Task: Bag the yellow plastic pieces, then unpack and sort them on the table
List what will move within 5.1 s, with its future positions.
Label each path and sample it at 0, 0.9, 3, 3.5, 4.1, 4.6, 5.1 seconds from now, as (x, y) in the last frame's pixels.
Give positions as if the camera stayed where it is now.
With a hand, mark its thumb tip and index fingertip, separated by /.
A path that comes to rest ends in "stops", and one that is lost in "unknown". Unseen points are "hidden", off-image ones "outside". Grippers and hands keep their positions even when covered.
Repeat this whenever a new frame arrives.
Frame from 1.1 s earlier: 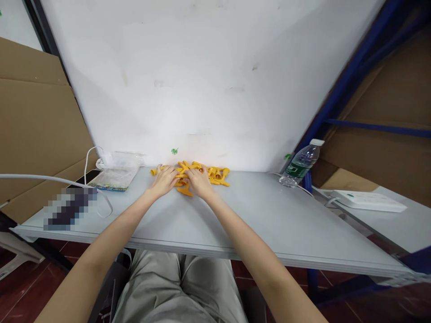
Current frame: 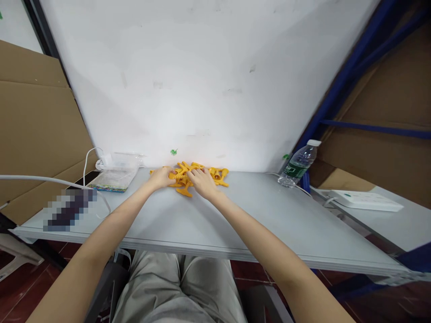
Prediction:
yellow T-handle corkscrew: (172, 175) (147, 171) stops
yellow plastic corkscrew sheath: (185, 176) (240, 172) (233, 171) stops
yellow T-handle corkscrew: (167, 169) (167, 169) (167, 169) (167, 169) (167, 169) (167, 169) (166, 159)
left hand: (174, 180)/(175, 173) (143, 177)/(147, 176) unknown
right hand: (194, 177)/(187, 177) (238, 172)/(240, 171) (234, 184)/(239, 179) (236, 184)/(239, 179) (237, 184)/(239, 179) (237, 184)/(239, 179) (215, 171)/(214, 170)

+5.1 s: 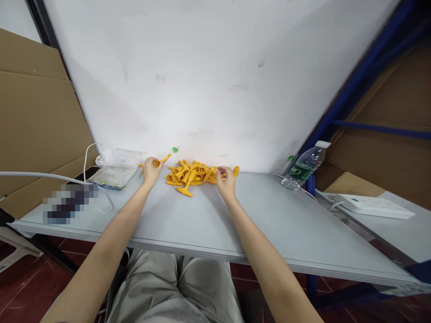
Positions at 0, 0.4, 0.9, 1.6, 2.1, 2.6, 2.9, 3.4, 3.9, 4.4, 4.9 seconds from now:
yellow T-handle corkscrew: (167, 157) (196, 160) hidden hidden hidden hidden hidden hidden hidden hidden (166, 171)
yellow plastic corkscrew sheath: (157, 162) (189, 172) hidden hidden hidden hidden hidden hidden hidden hidden hidden
left hand: (161, 162)/(158, 162) (191, 179)/(191, 176) (175, 175)/(177, 164) (181, 181)/(180, 173) (182, 182)/(183, 174) (181, 182)/(182, 173) (181, 182)/(182, 173) (179, 180)/(180, 172) (176, 182)/(178, 174) (176, 181)/(178, 174) (169, 179)/(172, 174)
right hand: (217, 171)/(216, 169) (191, 170)/(189, 171) (196, 179)/(193, 172) (196, 181)/(190, 174) (199, 180)/(194, 178) (198, 181)/(193, 179) (198, 181)/(193, 177) (199, 182)/(193, 177) (192, 182)/(188, 176) (199, 184)/(192, 178) (196, 181)/(191, 177)

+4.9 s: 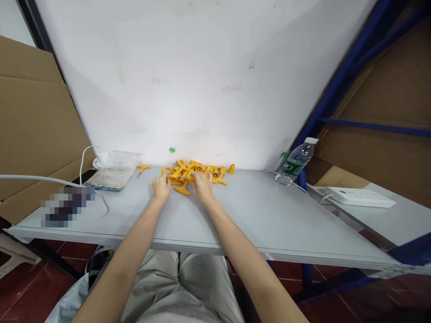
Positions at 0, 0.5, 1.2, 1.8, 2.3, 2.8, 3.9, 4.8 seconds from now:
yellow T-handle corkscrew: (164, 171) (156, 168) (145, 163) (144, 166) stops
yellow plastic corkscrew sheath: hidden (197, 178) (197, 177) (197, 177) (239, 168) (241, 176) (235, 168) (235, 168)
left hand: (167, 179)/(170, 174) (161, 175)/(160, 165) (145, 172)/(150, 168) (146, 178)/(147, 170) (150, 172)/(151, 167) (156, 177)/(157, 171) (164, 177)/(167, 174) (179, 185)/(180, 183)
right hand: (194, 180)/(189, 176) (194, 179)/(192, 174) (194, 179)/(193, 174) (194, 180)/(193, 174) (235, 169)/(238, 169) (241, 177)/(243, 176) (225, 170)/(224, 168) (188, 182)/(182, 177)

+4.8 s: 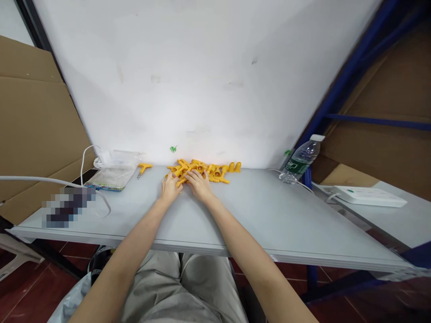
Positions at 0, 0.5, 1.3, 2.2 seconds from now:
left hand: (180, 185)/(181, 183) (178, 179)/(178, 170) (181, 181)/(180, 172) (182, 182)/(180, 175)
right hand: (189, 182)/(183, 176) (192, 177)/(186, 172) (195, 176)/(191, 179) (197, 175)/(191, 176)

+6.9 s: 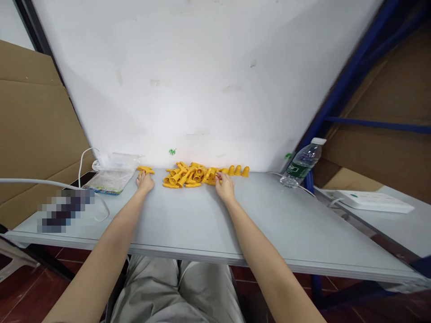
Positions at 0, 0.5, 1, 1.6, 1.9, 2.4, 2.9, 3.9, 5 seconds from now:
yellow T-handle corkscrew: hidden hidden (205, 173) (176, 179) (186, 179) (175, 176) (174, 176) stops
yellow plastic corkscrew sheath: hidden hidden (196, 160) (166, 169) (177, 167) (190, 173) (189, 176) (188, 179) (188, 180)
left hand: (150, 180)/(151, 174) (162, 173)/(164, 168) (178, 175)/(181, 176) (172, 173)/(172, 173) (172, 176)/(174, 172) (177, 177)/(178, 174) (174, 177)/(175, 167) (168, 179)/(173, 169) (174, 181)/(177, 173)
right hand: (216, 178)/(215, 173) (203, 174)/(204, 174) (201, 173)/(203, 171) (181, 186)/(179, 176) (187, 181)/(190, 167) (192, 177)/(192, 175) (195, 173)/(193, 179) (190, 182)/(190, 176) (192, 181)/(189, 177)

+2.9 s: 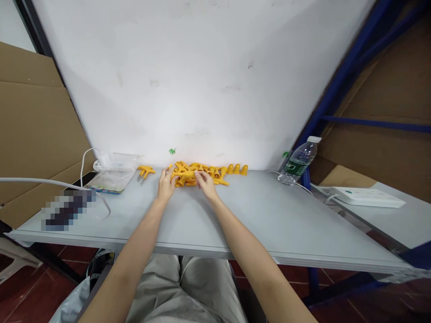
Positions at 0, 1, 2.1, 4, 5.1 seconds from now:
yellow T-handle corkscrew: (174, 175) (173, 177) (174, 178) (157, 173) (156, 168)
yellow plastic corkscrew sheath: (189, 174) (189, 178) (188, 178) (233, 178) (226, 173)
left hand: (175, 176)/(175, 166) (169, 178)/(174, 168) (174, 180)/(177, 172) (167, 174)/(156, 166) (163, 174)/(161, 168)
right hand: (195, 171)/(194, 177) (190, 181)/(191, 175) (192, 180)/(190, 176) (236, 182)/(235, 178) (221, 178)/(221, 176)

